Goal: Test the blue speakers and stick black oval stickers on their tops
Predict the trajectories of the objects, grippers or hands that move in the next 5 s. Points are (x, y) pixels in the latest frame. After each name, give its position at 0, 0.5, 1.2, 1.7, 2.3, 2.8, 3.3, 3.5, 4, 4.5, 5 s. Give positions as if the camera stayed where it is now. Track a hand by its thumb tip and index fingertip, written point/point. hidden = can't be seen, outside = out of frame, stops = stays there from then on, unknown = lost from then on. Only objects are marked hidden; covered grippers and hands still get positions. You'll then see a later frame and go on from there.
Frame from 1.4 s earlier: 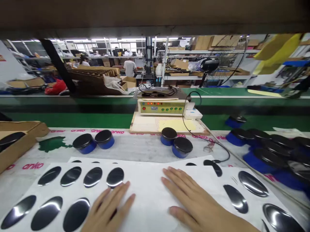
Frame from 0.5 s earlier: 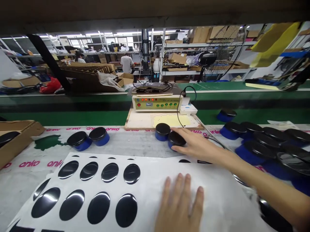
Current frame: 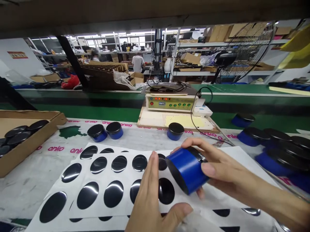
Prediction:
blue speaker with black top: (188, 169) (171, 193) (159, 132) (159, 132) (156, 132) (162, 195) (133, 187) (137, 182) (136, 179) (169, 201) (172, 201)
blue speaker with black top: (175, 131) (175, 131) (174, 134) (176, 175) (188, 137) stops
black oval sticker: (166, 191) (166, 191) (166, 191) (166, 191) (166, 191) (166, 191) (166, 191) (162, 190) (165, 202) (193, 202) (172, 198)
left hand: (188, 200)/(157, 156) (176, 201)/(156, 165) (142, 183)/(143, 167) (158, 189)/(149, 161) (141, 182)/(141, 170) unknown
right hand: (197, 164)/(183, 147) (177, 162)/(158, 164) (163, 131)/(158, 124) (178, 183)/(168, 153) (154, 137)/(148, 127) (161, 207)/(149, 204) (167, 202)/(165, 175) (166, 205)/(157, 181) (174, 192)/(172, 197) (203, 196)/(211, 214) (182, 187)/(185, 200)

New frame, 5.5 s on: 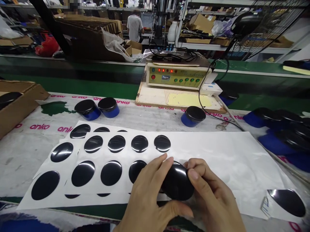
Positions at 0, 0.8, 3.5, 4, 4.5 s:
blue speaker with black top: (177, 181) (175, 177) hidden (95, 82) (95, 82)
blue speaker with black top: (228, 98) (228, 98) hidden (275, 126) hidden
left hand: (186, 206)/(169, 158) (178, 197)/(157, 148) unknown

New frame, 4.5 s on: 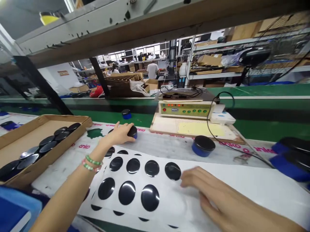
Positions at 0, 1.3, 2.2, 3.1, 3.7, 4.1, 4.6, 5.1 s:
blue speaker with black top: (131, 132) (176, 210) (176, 207) (173, 205) (148, 148) (124, 117) stops
blue speaker with black top: (116, 135) (116, 135) (116, 135) (116, 135) (116, 135) (116, 136) (132, 167) (171, 212)
black oval sticker: (173, 171) (192, 206) (175, 204) (173, 203) (149, 146) (124, 114) stops
black oval sticker: (150, 197) (150, 197) (150, 197) (150, 197) (150, 197) (151, 202) (152, 203) (181, 211)
left hand: (135, 138)/(134, 128) outside/(161, 176) outside/(161, 175) (178, 225)/(163, 175) (150, 156)/(146, 135) (124, 120)/(122, 121) (136, 171)/(124, 156) (175, 227)/(159, 176)
right hand: (202, 189)/(180, 188) (199, 198)/(198, 204) (181, 189)/(180, 192) (179, 187)/(186, 197) (180, 178)/(176, 177) (151, 214)/(140, 200) (151, 199)/(149, 201) (186, 196)/(190, 212)

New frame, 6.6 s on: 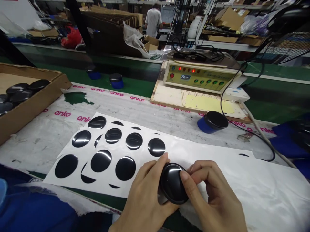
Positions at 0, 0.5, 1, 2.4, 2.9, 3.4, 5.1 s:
blue speaker with black top: (213, 122) (213, 122) (213, 122) (213, 122) (273, 165) (273, 153) (241, 185)
blue speaker with black top: (174, 183) (173, 131) (152, 65) (237, 24) stops
black oval sticker: (175, 182) (178, 127) hidden (249, 13) stops
black test cable with plug: (247, 131) (247, 131) (247, 131) hidden hidden outside (249, 131)
left hand: (173, 193)/(168, 154) (158, 136)/(167, 117) (150, 70)/(143, 59) (191, 76)/(181, 56) outside/(309, 138) unknown

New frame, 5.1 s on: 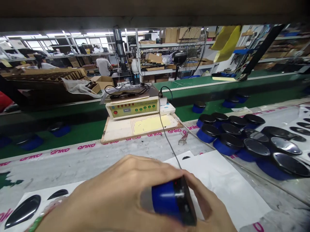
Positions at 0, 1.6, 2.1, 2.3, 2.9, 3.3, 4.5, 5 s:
blue speaker with black top: (173, 200) (128, 148) (124, 149) stops
blue speaker with black top: (199, 107) (199, 107) (202, 103) (209, 99) (174, 182) (162, 179) (180, 193) (169, 196)
black test cable with plug: (170, 143) (179, 142) (181, 143) (182, 143) (186, 145) (179, 141) (166, 143) (170, 141)
right hand: (173, 220)/(173, 169) (205, 181)/(197, 174) unknown

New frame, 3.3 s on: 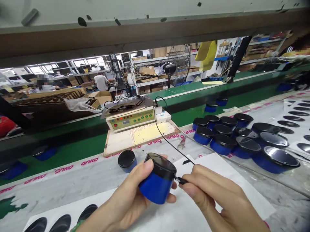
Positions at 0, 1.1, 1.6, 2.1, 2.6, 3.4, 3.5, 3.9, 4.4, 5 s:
blue speaker with black top: (127, 160) (127, 160) (127, 160) (127, 160) (130, 146) (141, 159) (142, 163) (149, 177) (151, 180) (153, 173)
blue speaker with black top: (157, 178) (176, 191) (165, 192) (159, 160) (155, 158) hidden hidden hidden hidden hidden
black test cable with plug: (172, 146) (163, 149) (167, 146) (170, 144) (165, 144) (167, 145) (168, 150) (143, 143) (142, 143) (139, 144)
left hand: (154, 158)/(166, 158) (176, 208)/(195, 204) (184, 226)/(175, 163) (165, 168)/(159, 148) (136, 151)/(133, 136) (144, 165)/(143, 140) (144, 166)/(145, 142) (152, 179)/(155, 156) (157, 180)/(158, 164) (150, 169)/(160, 166)
right hand: (188, 181)/(186, 198) (185, 192)/(172, 181) unknown

